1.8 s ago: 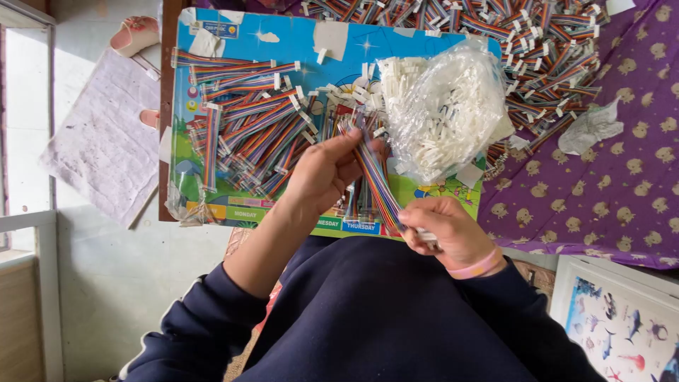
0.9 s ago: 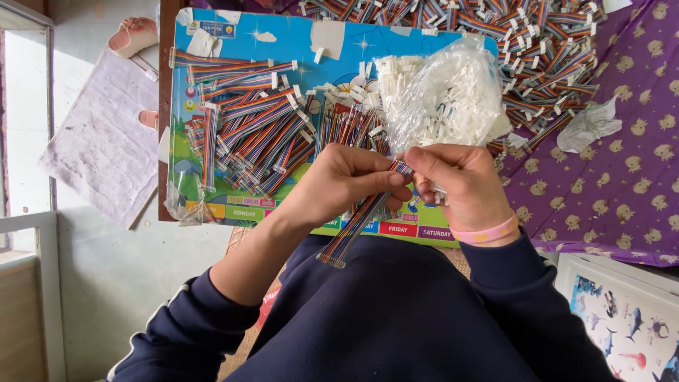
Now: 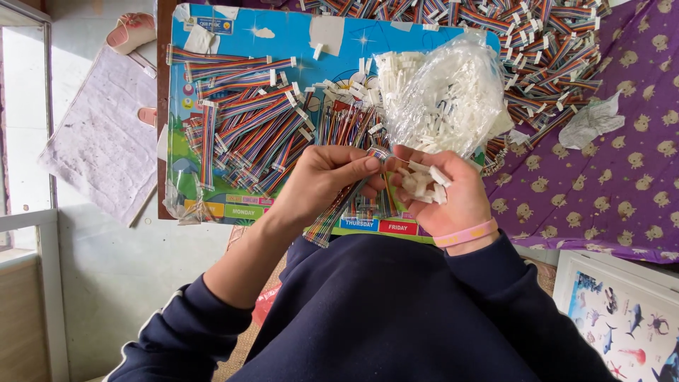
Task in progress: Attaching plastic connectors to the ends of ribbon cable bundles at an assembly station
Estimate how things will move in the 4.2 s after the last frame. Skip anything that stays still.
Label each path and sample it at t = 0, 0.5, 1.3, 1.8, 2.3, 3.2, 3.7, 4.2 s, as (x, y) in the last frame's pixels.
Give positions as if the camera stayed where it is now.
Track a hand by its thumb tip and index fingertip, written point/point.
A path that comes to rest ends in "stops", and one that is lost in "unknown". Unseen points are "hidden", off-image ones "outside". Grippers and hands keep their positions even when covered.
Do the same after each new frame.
rainbow ribbon cable: (345, 198) (341, 215) (327, 205) (324, 207) (318, 206) (320, 207) (320, 207) (325, 212)
handful of white plastic connectors: (424, 183) (422, 201) (437, 206) (438, 211) (436, 215) (438, 217) (437, 217) (435, 208)
left hand: (380, 162)/(383, 174) (386, 193)/(386, 202) (378, 201)/(378, 205) (382, 206)/(378, 209) (376, 211)/(373, 216) (377, 214)/(376, 218) (377, 210)/(375, 215) (379, 205)/(377, 214)
right hand: (419, 156)/(397, 148) (398, 190)/(392, 171) (403, 189)/(392, 181) (402, 197)/(390, 184) (398, 200)/(385, 188) (401, 202)/(388, 189) (398, 200)/(386, 189) (394, 192)/(393, 183)

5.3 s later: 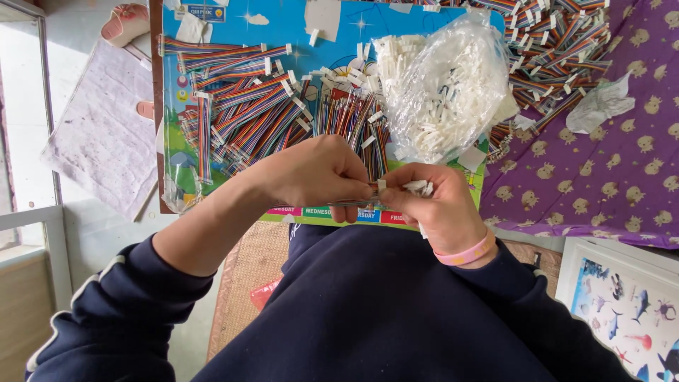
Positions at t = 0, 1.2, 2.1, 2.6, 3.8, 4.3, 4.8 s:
rainbow ribbon cable: (320, 198) (328, 193) (251, 107) hidden hidden hidden hidden
rainbow ribbon cable: hidden hidden hidden (341, 137) (346, 157) (342, 210) (341, 195)
handful of white plastic connectors: (421, 191) (427, 198) (426, 177) (390, 206) hidden (425, 198) (420, 189)
left hand: (369, 194)/(369, 212) (374, 167)/(367, 186) (301, 133)/(293, 133) (350, 153)/(345, 162) (350, 91)/(362, 98) (395, 172)/(394, 189) (376, 161)/(379, 175)
right hand: (380, 191)/(384, 187) (389, 186)/(387, 176) (424, 127)/(400, 149) (354, 171)/(349, 185) (377, 209)/(368, 206) (391, 147)/(385, 155) (419, 150)/(371, 146)

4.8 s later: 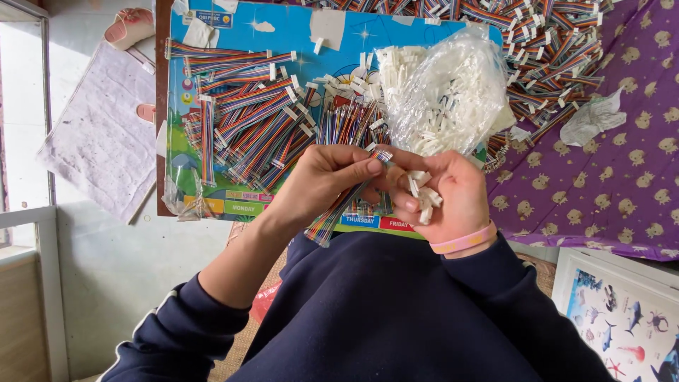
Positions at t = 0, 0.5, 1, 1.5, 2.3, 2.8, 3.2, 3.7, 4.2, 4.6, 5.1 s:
rainbow ribbon cable: (347, 198) (339, 209) (328, 212) (322, 204) (320, 206) (320, 205) (322, 208) (323, 212) (319, 212) (321, 208) (330, 205)
handful of white plastic connectors: (423, 194) (427, 202) (434, 213) (439, 215) (440, 219) (438, 217) (443, 217) (437, 219) (420, 197) stops
left hand: (382, 166)/(384, 180) (379, 190)/(379, 199) (381, 209)/(380, 211) (377, 208)/(373, 214) (373, 213)/(375, 217) (374, 207)/(376, 211) (377, 209)/(378, 213) (375, 209)/(373, 218) (372, 209)/(373, 219) (365, 204)/(368, 217) (376, 196)/(376, 213)
right hand: (423, 157)/(377, 152) (398, 170)/(378, 159) (396, 192)/(384, 184) (401, 198)/(387, 189) (400, 200)/(388, 191) (394, 199)/(388, 189) (398, 199)/(390, 191) (394, 199)/(387, 191) (381, 205)/(381, 194) (384, 201)/(383, 194) (389, 194)/(389, 187)

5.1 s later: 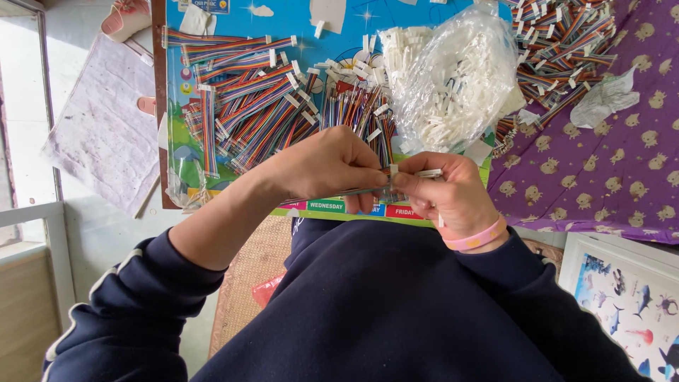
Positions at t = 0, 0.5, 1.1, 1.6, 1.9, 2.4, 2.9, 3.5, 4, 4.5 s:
rainbow ribbon cable: (334, 193) (338, 177) (346, 182) (258, 97) hidden hidden hidden hidden hidden hidden
rainbow ribbon cable: hidden hidden hidden hidden hidden (377, 124) (372, 141) (362, 193) stops
handful of white plastic connectors: (431, 178) (431, 184) (442, 191) (441, 170) (427, 183) (417, 188) (407, 194) (423, 190) (439, 185) (444, 184)
left hand: (382, 182)/(382, 200) (381, 174)/(370, 192) (377, 155)/(373, 170) (295, 93)/(288, 62) (324, 152)/(315, 155) (375, 141)/(373, 150) (385, 120)/(387, 141) (413, 151)/(414, 164) (406, 157)/(407, 170) (419, 157)/(417, 175)
right hand: (395, 180)/(395, 173) (394, 169)/(394, 162) (403, 178)/(399, 168) (444, 115)/(413, 148) (404, 142)/(386, 160) (372, 172)/(371, 175) (375, 204)/(377, 201) (412, 122)/(406, 132) (409, 128)/(407, 144) (419, 135)/(413, 147)

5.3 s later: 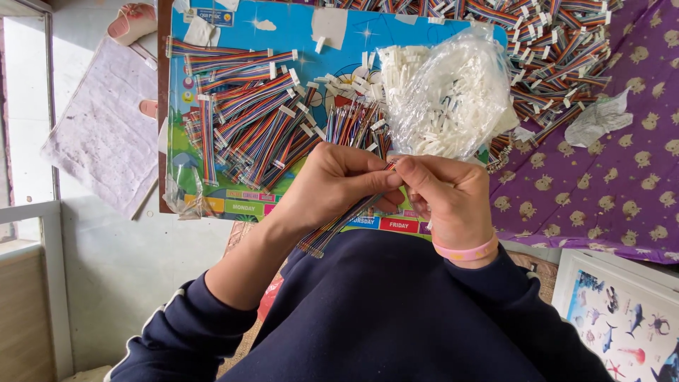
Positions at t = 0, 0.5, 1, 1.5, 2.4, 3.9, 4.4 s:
rainbow ribbon cable: (350, 210) (350, 204) (343, 218) (330, 209) (321, 211) stops
handful of white plastic connectors: (430, 225) (425, 195) (414, 207) (418, 207) (425, 218) (438, 219) (443, 222)
white plastic connector: hidden hidden hidden hidden (381, 188) (390, 194) (393, 198)
left hand: (399, 182)/(399, 192) (386, 172)/(390, 183) (385, 199)/(389, 208) (372, 189)/(374, 197) (371, 206)/(372, 208) (378, 214)/(381, 215) (377, 214)/(382, 215)
right hand: (402, 162)/(395, 172) (422, 147)/(387, 154) (398, 155)/(382, 161) (389, 180)/(373, 168) (390, 196)/(374, 184) (399, 200)/(384, 186) (402, 207)/(389, 192)

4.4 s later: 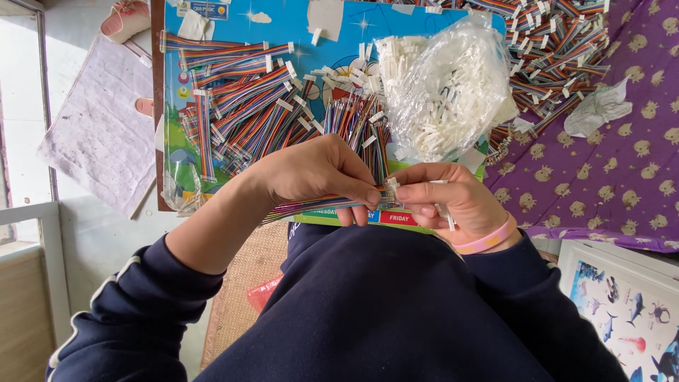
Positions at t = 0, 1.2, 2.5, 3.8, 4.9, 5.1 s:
rainbow ribbon cable: (324, 204) (317, 216) (251, 100) hidden hidden hidden
rainbow ribbon cable: hidden hidden hidden (357, 125) (354, 200) (353, 198)
handful of white plastic connectors: (443, 211) (421, 195) (424, 183) hidden (433, 200) (433, 196)
white plastic connector: (393, 188) (379, 191) hidden hidden hidden hidden
left hand: (377, 204)/(382, 205) (372, 204)/(369, 214) (292, 109)/(280, 76) (374, 172)/(377, 180) (400, 166)/(404, 175) (393, 162)/(396, 174)
right hand: (402, 196)/(389, 182) (381, 194)/(379, 188) (420, 136)/(392, 156) (364, 192)/(365, 192) (404, 141)/(404, 178) (406, 141)/(410, 175)

